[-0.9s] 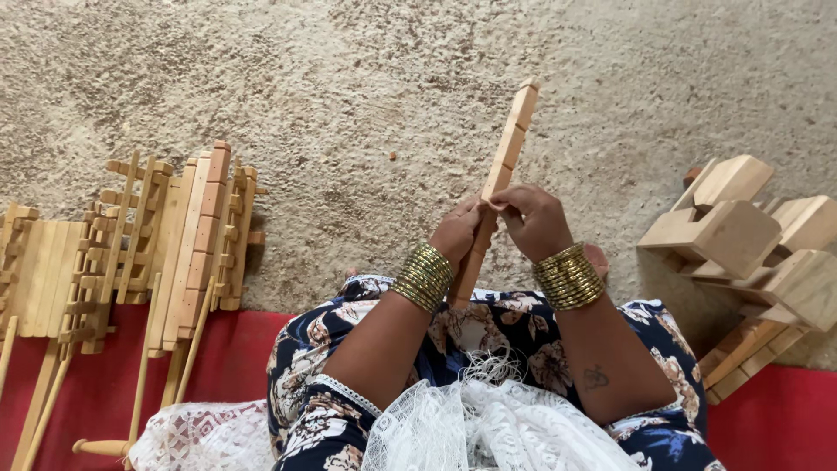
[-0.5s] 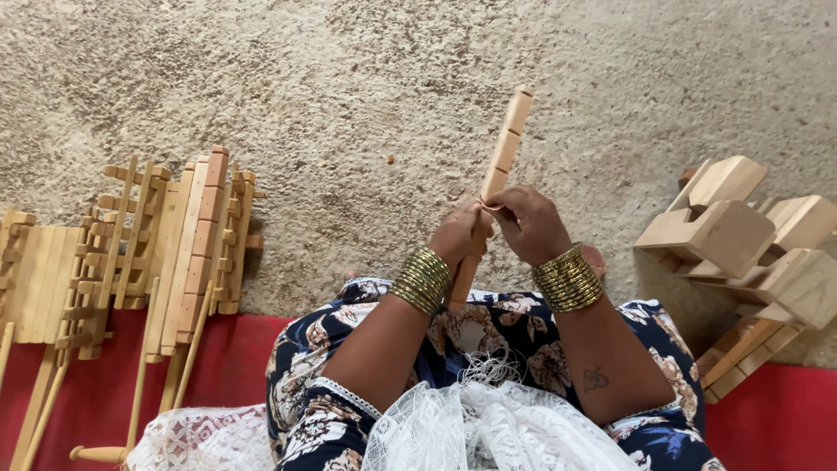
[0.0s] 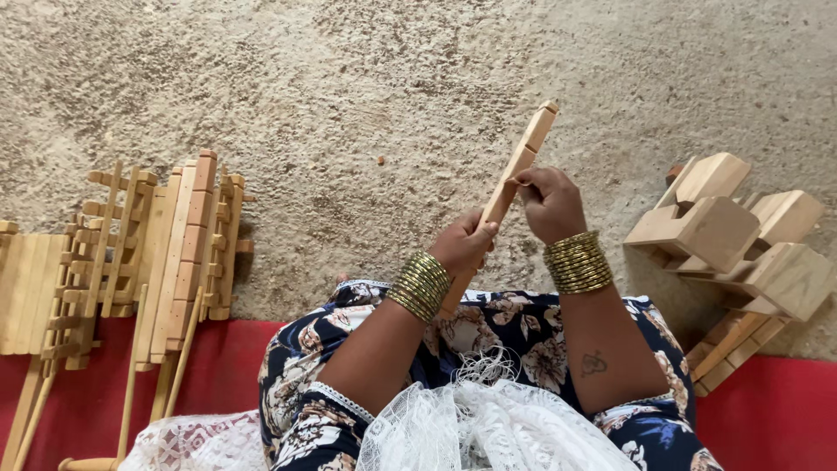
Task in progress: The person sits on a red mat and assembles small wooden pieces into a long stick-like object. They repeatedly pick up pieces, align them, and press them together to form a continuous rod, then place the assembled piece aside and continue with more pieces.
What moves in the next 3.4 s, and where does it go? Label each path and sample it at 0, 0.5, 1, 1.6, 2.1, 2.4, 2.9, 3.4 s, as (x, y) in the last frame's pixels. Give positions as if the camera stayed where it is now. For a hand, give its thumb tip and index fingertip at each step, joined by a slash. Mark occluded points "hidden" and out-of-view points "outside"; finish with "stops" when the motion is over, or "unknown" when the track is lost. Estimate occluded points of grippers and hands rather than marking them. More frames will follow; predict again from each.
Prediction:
long notched wooden rod: (498, 207) (499, 204) (489, 194) (467, 192) (463, 197) (456, 194) (450, 188) (442, 185)
small brown sandpaper piece: (518, 182) (545, 161) (539, 164) (490, 188) (490, 191) (463, 220) (471, 219) (460, 238)
left hand: (493, 225)/(494, 217) (502, 234)/(498, 226) (486, 217)/(491, 221) (458, 197)/(472, 217) (454, 190)/(471, 204) (447, 188)/(465, 199) (437, 192)/(458, 195) (427, 188)/(451, 197)
right hand: (524, 183)/(521, 180) (543, 165)/(543, 160) (538, 169)/(534, 164) (493, 193)/(488, 191) (494, 197)/(487, 195) (463, 232)/(455, 230) (474, 227)/(467, 226) (456, 249)/(455, 250)

